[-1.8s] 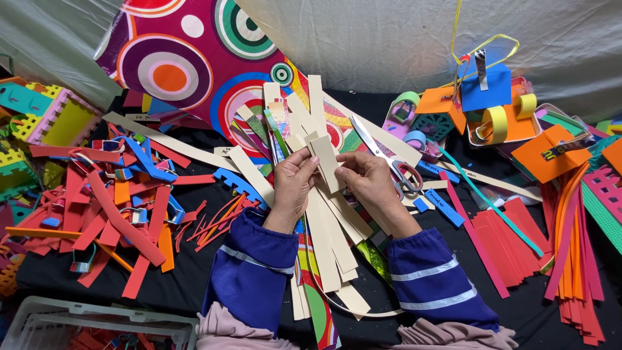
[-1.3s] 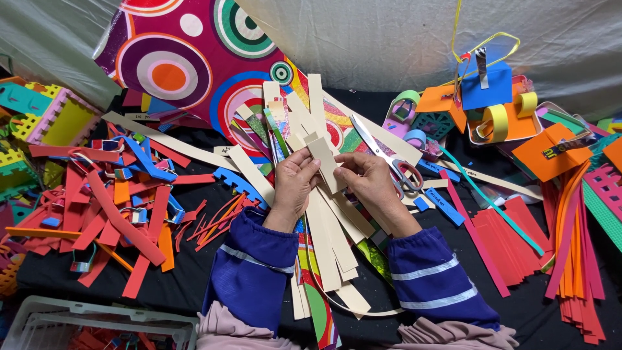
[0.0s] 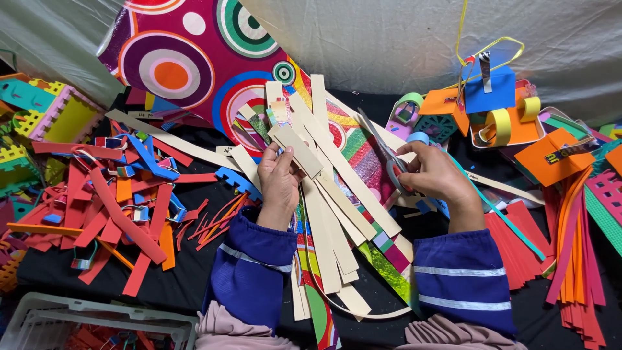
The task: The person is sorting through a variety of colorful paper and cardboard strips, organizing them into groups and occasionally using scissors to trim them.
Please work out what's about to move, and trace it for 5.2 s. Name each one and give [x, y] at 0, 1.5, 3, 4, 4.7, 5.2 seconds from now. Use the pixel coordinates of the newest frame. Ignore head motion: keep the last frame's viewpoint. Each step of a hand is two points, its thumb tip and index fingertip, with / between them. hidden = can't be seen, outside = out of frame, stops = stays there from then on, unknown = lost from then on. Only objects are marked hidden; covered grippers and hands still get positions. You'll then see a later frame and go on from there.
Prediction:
scissors with red and grey handles: [388, 154] [372, 146] [384, 142] stops
stack of short cream strips: [295, 151] [278, 161] [279, 163] [281, 163] [284, 162] [289, 162]
bundle of long cream strips with handwritten label: [336, 196] [336, 196] [334, 185] [371, 174] [359, 176] [361, 176]
left hand: [289, 148]/[285, 140] [272, 145]/[271, 144] [273, 142]/[271, 150] [279, 142]/[275, 148] [282, 142]/[278, 149] [293, 143]/[286, 146]
right hand: [404, 180]/[397, 156] [374, 164]/[382, 145] [331, 202]/[336, 190] [369, 184]/[368, 168] [355, 191]/[359, 176] [355, 191]/[361, 179]

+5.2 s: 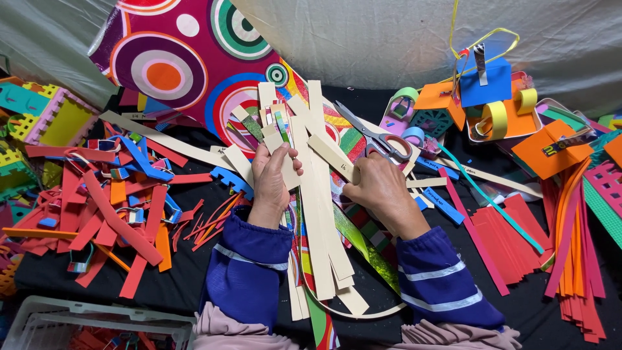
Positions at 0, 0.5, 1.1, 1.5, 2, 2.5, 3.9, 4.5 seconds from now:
stack of short cream strips: [283, 160] [303, 162] [284, 150] [321, 167] [331, 171] [336, 185] [334, 180] [310, 166]
bundle of long cream strips with handwritten label: [350, 173] [345, 156] [311, 147] [359, 119] [362, 118] [374, 111] [387, 105] [342, 111]
left hand: [287, 141]/[280, 144] [326, 158]/[311, 144] [307, 146]/[292, 136] [342, 174]/[333, 151] [351, 178]/[344, 161] [359, 185]/[356, 180] [362, 187]/[355, 179] [290, 144]/[325, 153]
right hand: [351, 187]/[357, 176] [336, 175]/[340, 154] [321, 173]/[310, 162] [355, 144]/[349, 136] [360, 143]/[353, 134] [370, 138]/[360, 128] [368, 150]/[362, 131] [337, 166]/[339, 144]

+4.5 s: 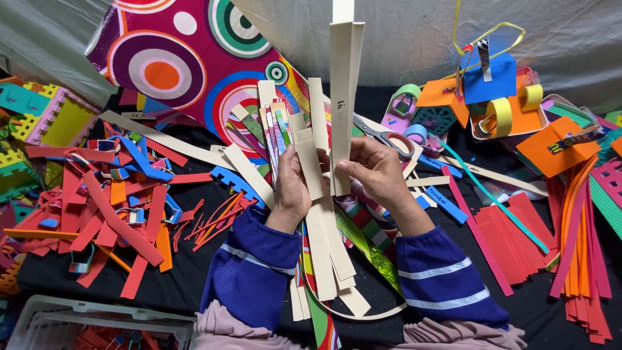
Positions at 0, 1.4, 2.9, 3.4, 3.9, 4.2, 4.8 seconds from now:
bundle of long cream strips with handwritten label: [342, 109] [296, 132] [266, 134] [262, 125] [256, 120] [258, 116] [253, 129]
left hand: [290, 143]/[325, 151] [299, 148]/[322, 138] [274, 150]/[286, 145] [282, 153]/[295, 147] [278, 152]/[290, 148] [279, 157]/[293, 157] [262, 144]/[270, 126]
right hand: [337, 164]/[339, 143] [325, 167]/[326, 147] [313, 207]/[324, 187] [312, 190]/[330, 185] [312, 197]/[328, 179] [309, 186]/[318, 178] [306, 195]/[310, 194]

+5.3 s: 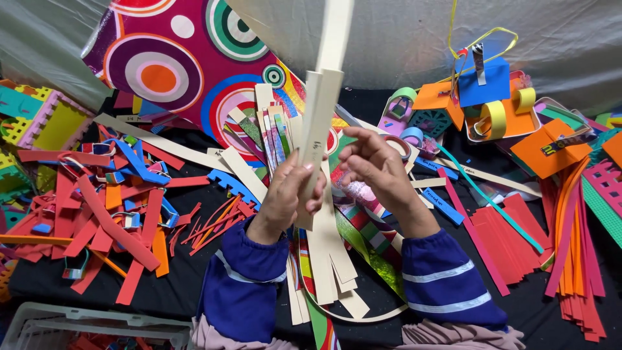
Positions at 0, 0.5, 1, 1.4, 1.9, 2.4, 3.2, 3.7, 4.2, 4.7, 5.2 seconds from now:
bundle of long cream strips with handwritten label: [316, 148] [359, 169] [353, 165] [347, 167] [345, 170] [347, 168] [368, 167] [362, 196] [318, 210] [298, 199] [290, 194]
left hand: [309, 163]/[324, 153] [348, 186]/[360, 188] [348, 186]/[355, 186] [344, 184]/[353, 181] [343, 185]/[355, 173] [342, 183]/[355, 172] [317, 158]/[344, 163] [320, 160]/[332, 154] [337, 188]/[343, 151] [301, 163]/[309, 141] [278, 153]/[283, 130]
right hand: [349, 159]/[346, 130] [376, 139]/[379, 116] [360, 147]/[380, 109] [375, 138]/[388, 107] [387, 130]/[384, 110] [379, 131]/[375, 127] [414, 118]/[418, 116] [394, 134]/[399, 126] [337, 162]/[341, 149] [375, 160]/[380, 150] [365, 165]/[371, 155]

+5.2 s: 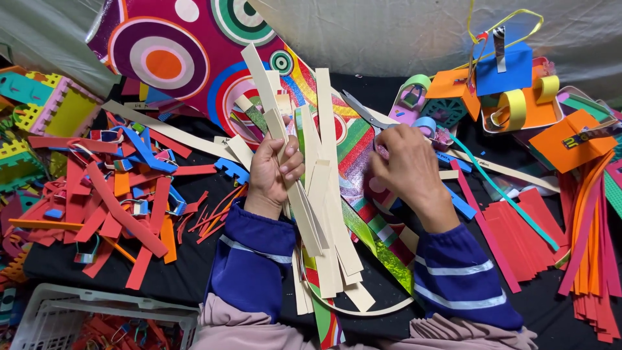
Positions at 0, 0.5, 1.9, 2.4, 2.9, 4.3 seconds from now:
scissors with red and grey handles: [376, 123] [381, 129] [384, 117] [395, 106] [375, 151] [360, 160]
bundle of long cream strips with handwritten label: [295, 183] [293, 174] [287, 182] [282, 181] [284, 182] [287, 189]
left hand: [284, 140]/[289, 117] [284, 140]/[282, 115] [300, 134]/[312, 143] [290, 131]/[304, 130] [294, 132]/[308, 134] [315, 148]/[325, 155]
right hand: [372, 154]/[379, 144] [311, 226]/[310, 205] [398, 135]/[404, 117] [364, 162]/[365, 112] [376, 185]/[363, 142] [365, 193]/[353, 157]

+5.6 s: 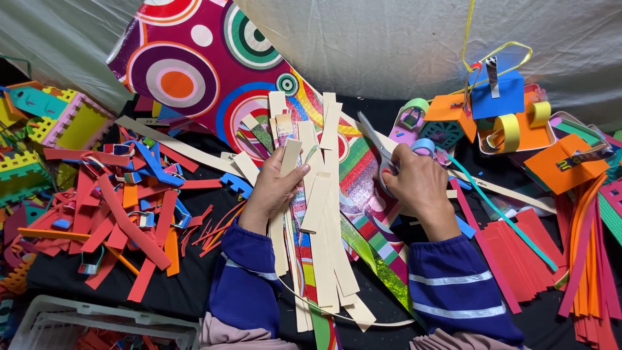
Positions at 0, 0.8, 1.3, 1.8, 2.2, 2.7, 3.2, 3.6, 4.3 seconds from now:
scissors with red and grey handles: [383, 154] [382, 169] stops
bundle of long cream strips with handwritten label: [281, 202] [277, 201] [278, 202] [277, 202] [279, 201] [277, 201] [272, 198] [274, 191] [427, 166]
short cream offcut: [331, 126] [331, 122] [354, 127] [351, 145] [358, 145] [315, 198] [322, 203] stops
long plain cream strip: [331, 163] [323, 175] [334, 178] [338, 184] [345, 187] [352, 177] stops
left hand: [310, 164]/[304, 150] [299, 155]/[290, 145] [293, 151]/[288, 144] [286, 148]/[284, 142] [288, 149]/[286, 141] [278, 147]/[283, 142] [257, 142]/[274, 134] [254, 146]/[272, 128] [315, 171]/[308, 163]
right hand: [381, 175]/[396, 161] [327, 148]/[330, 142] [358, 149]/[356, 129] [358, 163]/[363, 115] [365, 162]/[370, 123] [325, 202]/[327, 169] [314, 206]/[312, 187] [289, 226]/[283, 214] [440, 184]/[439, 179]

